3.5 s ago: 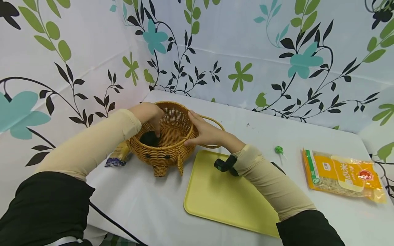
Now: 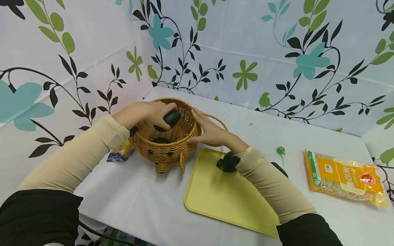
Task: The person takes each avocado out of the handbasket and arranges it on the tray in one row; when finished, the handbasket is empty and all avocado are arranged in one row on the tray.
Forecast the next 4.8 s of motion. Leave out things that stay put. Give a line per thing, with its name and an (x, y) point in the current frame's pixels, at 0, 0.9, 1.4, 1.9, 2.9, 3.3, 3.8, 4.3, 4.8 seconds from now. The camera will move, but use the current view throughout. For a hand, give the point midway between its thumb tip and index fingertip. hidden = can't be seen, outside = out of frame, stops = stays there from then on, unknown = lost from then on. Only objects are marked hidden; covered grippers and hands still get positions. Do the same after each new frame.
dark green avocado: (168, 120) (173, 120) (180, 125) (198, 131) (221, 162) (216, 155) (221, 149) (227, 157) (227, 155)
dark green avocado: hidden (234, 161) (234, 161) (234, 161) (234, 161) (234, 161) (234, 161) (241, 167) (239, 167)
left hand: (170, 120) (175, 121) (183, 125) (201, 130) (221, 162) (217, 155) (222, 147) (225, 155) (225, 155)

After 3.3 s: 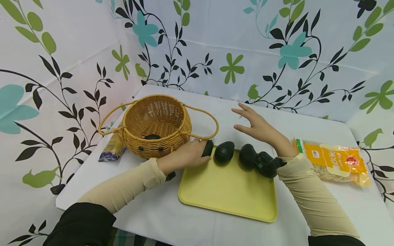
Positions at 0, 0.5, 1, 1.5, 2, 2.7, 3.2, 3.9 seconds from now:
dark green avocado: (206, 149) (211, 142) (217, 150) (217, 148) (216, 149) (212, 149) stops
dark green avocado: (224, 152) (224, 152) (230, 158) (227, 159) stops
left hand: (207, 149) (212, 141) (215, 148) (215, 148) (217, 149) (198, 139) (165, 110) (159, 124)

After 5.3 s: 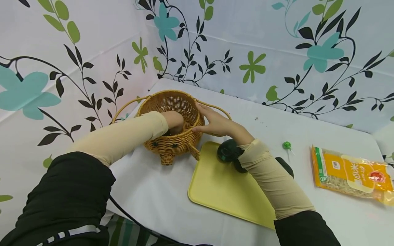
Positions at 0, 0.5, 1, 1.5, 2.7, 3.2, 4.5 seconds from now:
dark green avocado: hidden (168, 132) (169, 128) (176, 126) (184, 113) (189, 113) (215, 127)
left hand: (170, 134) (174, 130) (177, 129) (183, 124) (190, 114) (194, 113) (221, 125)

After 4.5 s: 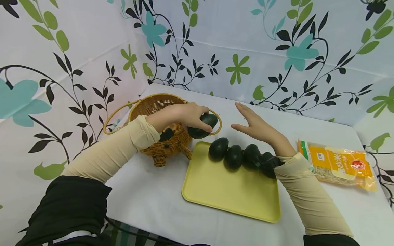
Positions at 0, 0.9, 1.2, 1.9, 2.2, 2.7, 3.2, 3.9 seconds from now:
dark green avocado: (203, 126) (206, 147) (202, 144) (201, 139) (202, 141) (203, 142) stops
left hand: (208, 124) (206, 148) (202, 147) (205, 134) stops

